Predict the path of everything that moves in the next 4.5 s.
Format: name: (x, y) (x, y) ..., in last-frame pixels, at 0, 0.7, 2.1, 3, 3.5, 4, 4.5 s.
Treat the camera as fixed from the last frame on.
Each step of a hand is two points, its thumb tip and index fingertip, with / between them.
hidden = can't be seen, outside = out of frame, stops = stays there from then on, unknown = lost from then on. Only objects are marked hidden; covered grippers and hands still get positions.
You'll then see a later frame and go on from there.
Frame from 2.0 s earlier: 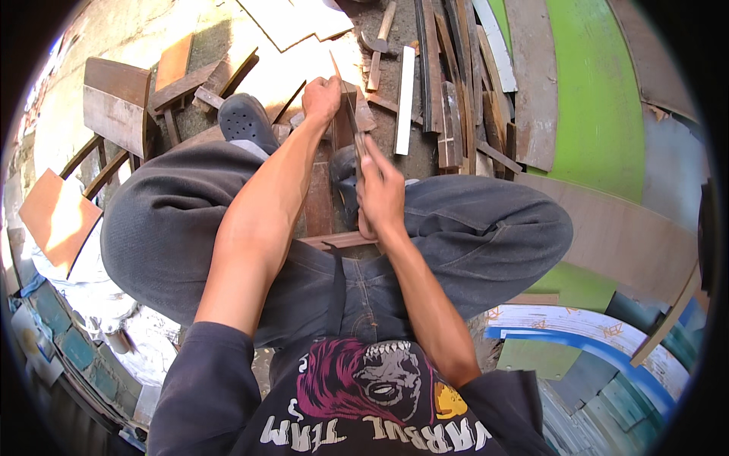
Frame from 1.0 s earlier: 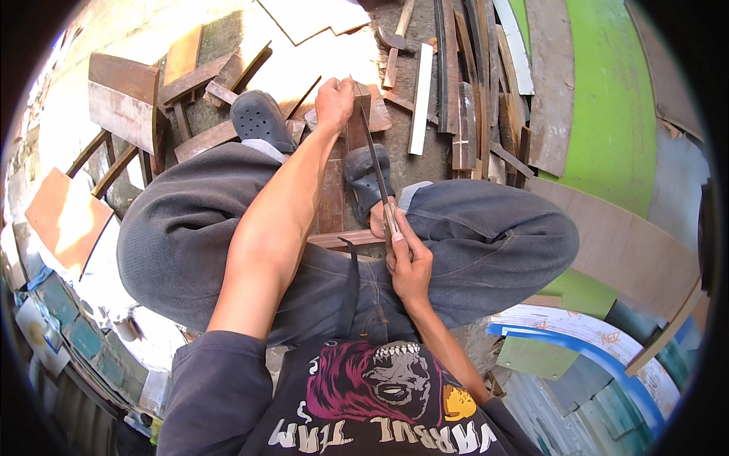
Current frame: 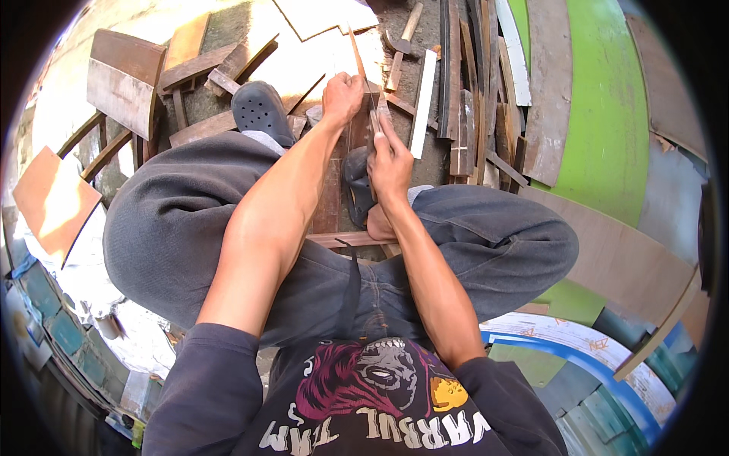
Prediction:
hand saw with wooden handle: (371, 105) (382, 176) (383, 158) (375, 114) (379, 103) (368, 120) (373, 128)
right hand: (380, 153)/(381, 136) (394, 206)/(393, 184) (402, 184)/(397, 166) (389, 141)/(387, 126) (384, 112)/(385, 97) (386, 145)/(385, 128) (383, 148)/(385, 129)

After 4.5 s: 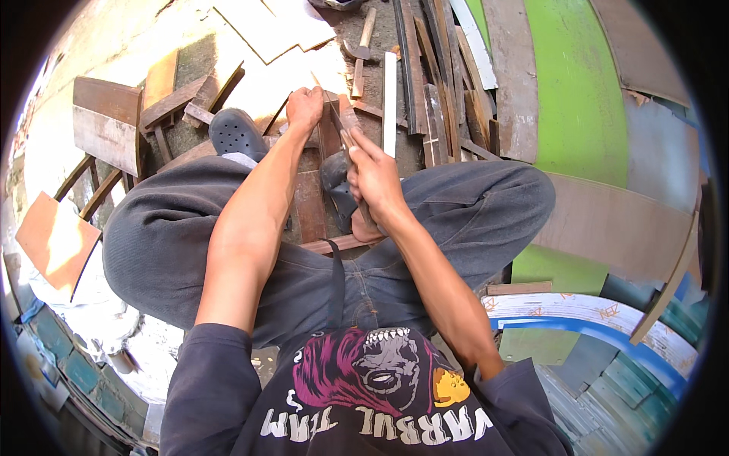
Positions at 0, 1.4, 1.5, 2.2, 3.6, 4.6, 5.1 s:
hand saw with wooden handle: (343, 135) (434, 145) (431, 144) (421, 143) (383, 124) (393, 137) (395, 136)
brown wooden block with saw cuts: (329, 135) (342, 138) (341, 136) (332, 99) (338, 118) (331, 130) (337, 137)
left hand: (321, 87)/(316, 101) (235, 41)/(338, 32) (230, 44)/(337, 35) (256, 25)/(316, 28) (325, 71)/(308, 68) (336, 101)/(319, 102) (348, 114)/(316, 107)
right hand: (354, 152)/(355, 135) (406, 222)/(417, 186) (400, 229)/(413, 187) (393, 213)/(406, 181) (344, 157)/(362, 136) (382, 175)/(386, 160) (387, 175)/(391, 160)

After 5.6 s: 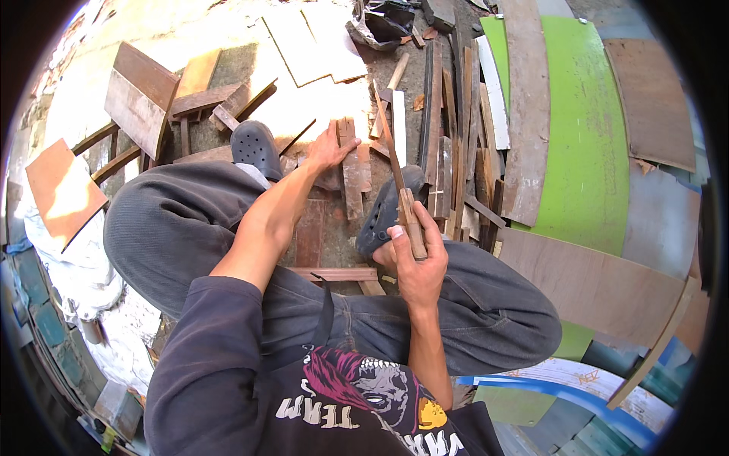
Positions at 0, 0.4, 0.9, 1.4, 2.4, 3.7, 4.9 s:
hand saw with wooden handle: (400, 182) (380, 191) (380, 197) (363, 171) (357, 170) (358, 150) (364, 142)
left hand: (359, 139)/(331, 120) (341, 121)/(336, 124) (341, 122)/(338, 123) (343, 121)/(339, 120) (344, 119)/(339, 120) (351, 125)/(350, 126) (354, 121)/(352, 123)
right hand: (397, 230)/(415, 206) (391, 226)/(403, 204) (389, 236)/(398, 213) (367, 196)/(376, 178) (362, 195)/(372, 176) (363, 168)/(372, 154) (368, 158)/(375, 147)

